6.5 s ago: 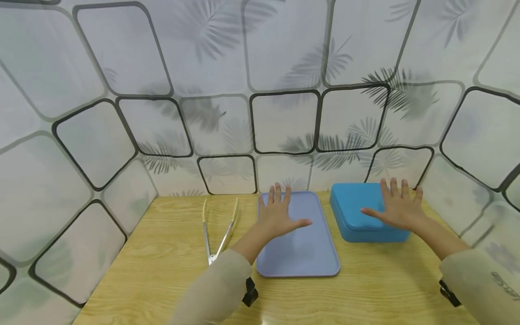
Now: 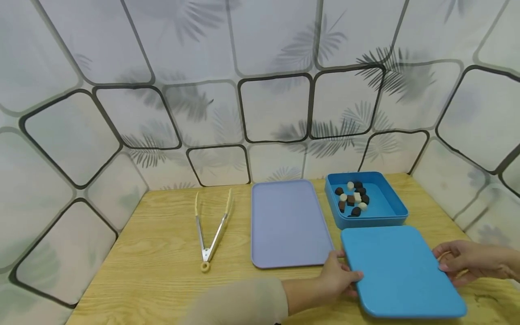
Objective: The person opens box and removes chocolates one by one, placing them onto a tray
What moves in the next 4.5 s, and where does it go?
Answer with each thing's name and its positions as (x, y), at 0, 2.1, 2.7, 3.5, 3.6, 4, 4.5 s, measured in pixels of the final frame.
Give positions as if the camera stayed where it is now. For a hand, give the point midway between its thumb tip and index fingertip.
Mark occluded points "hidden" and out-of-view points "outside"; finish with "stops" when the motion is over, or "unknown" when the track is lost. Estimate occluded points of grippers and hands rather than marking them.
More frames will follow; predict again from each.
left hand: (355, 264) (352, 257) (326, 238) (264, 224) (257, 222) (229, 220) (210, 223)
right hand: (434, 261) (415, 242) (409, 221) (394, 206) unknown

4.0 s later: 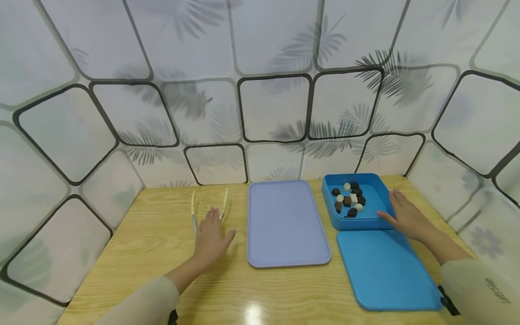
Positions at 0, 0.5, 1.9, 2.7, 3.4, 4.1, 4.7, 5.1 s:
metal tongs with cream tips: (209, 213) (208, 222) (210, 219) (219, 214) (250, 210) (277, 205) (299, 195) (319, 198)
left hand: (226, 219) (206, 222) (206, 223) (214, 216) (243, 214) (271, 206) (290, 199) (308, 202)

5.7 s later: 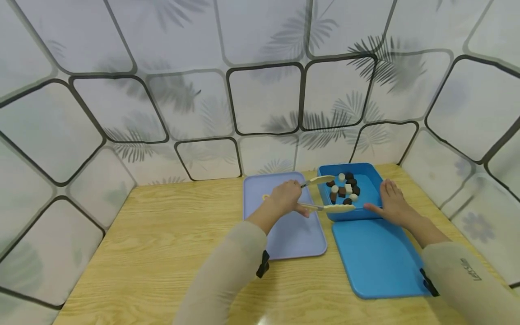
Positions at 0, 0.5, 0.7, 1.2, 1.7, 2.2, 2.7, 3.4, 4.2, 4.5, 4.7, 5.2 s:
metal tongs with cream tips: (313, 195) (315, 194) (318, 191) (323, 184) (329, 190) (333, 194) (335, 195) (333, 195) (324, 188) (318, 187) (310, 187) (284, 184)
dark round chocolate: (348, 201) (348, 201) (348, 201) (348, 201) hidden hidden hidden hidden (351, 189) (350, 186) (342, 184) (315, 178)
left hand: (301, 204) (305, 205) (308, 202) (312, 195) (321, 196) (325, 198) (326, 199) (326, 198) (313, 193) (310, 190) (301, 190) (277, 187)

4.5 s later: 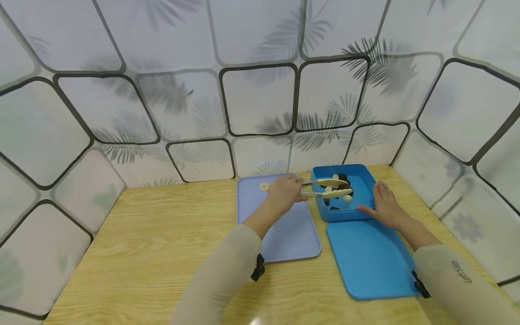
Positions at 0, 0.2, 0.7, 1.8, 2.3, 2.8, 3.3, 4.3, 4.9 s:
metal tongs with cream tips: (312, 189) (304, 188) (279, 185) (234, 200) (232, 201) (230, 202) (228, 200) (246, 185) (271, 179)
dark round chocolate: (344, 187) (336, 186) (309, 179) (261, 191) stops
left hand: (304, 191) (296, 191) (271, 188) (228, 204) (224, 207) (223, 209) (222, 209) (238, 190) (261, 181)

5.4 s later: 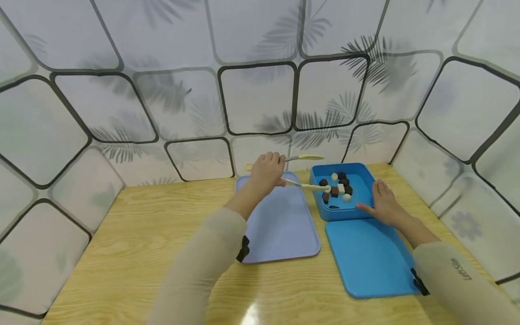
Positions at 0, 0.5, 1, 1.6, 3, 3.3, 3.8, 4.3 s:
metal tongs with cream tips: (293, 171) (313, 174) (323, 176) (326, 188) (314, 187) (316, 187) (321, 190) (321, 192)
left hand: (283, 172) (303, 164) (318, 169) (323, 186) (302, 188) (303, 187) (313, 190) (308, 192)

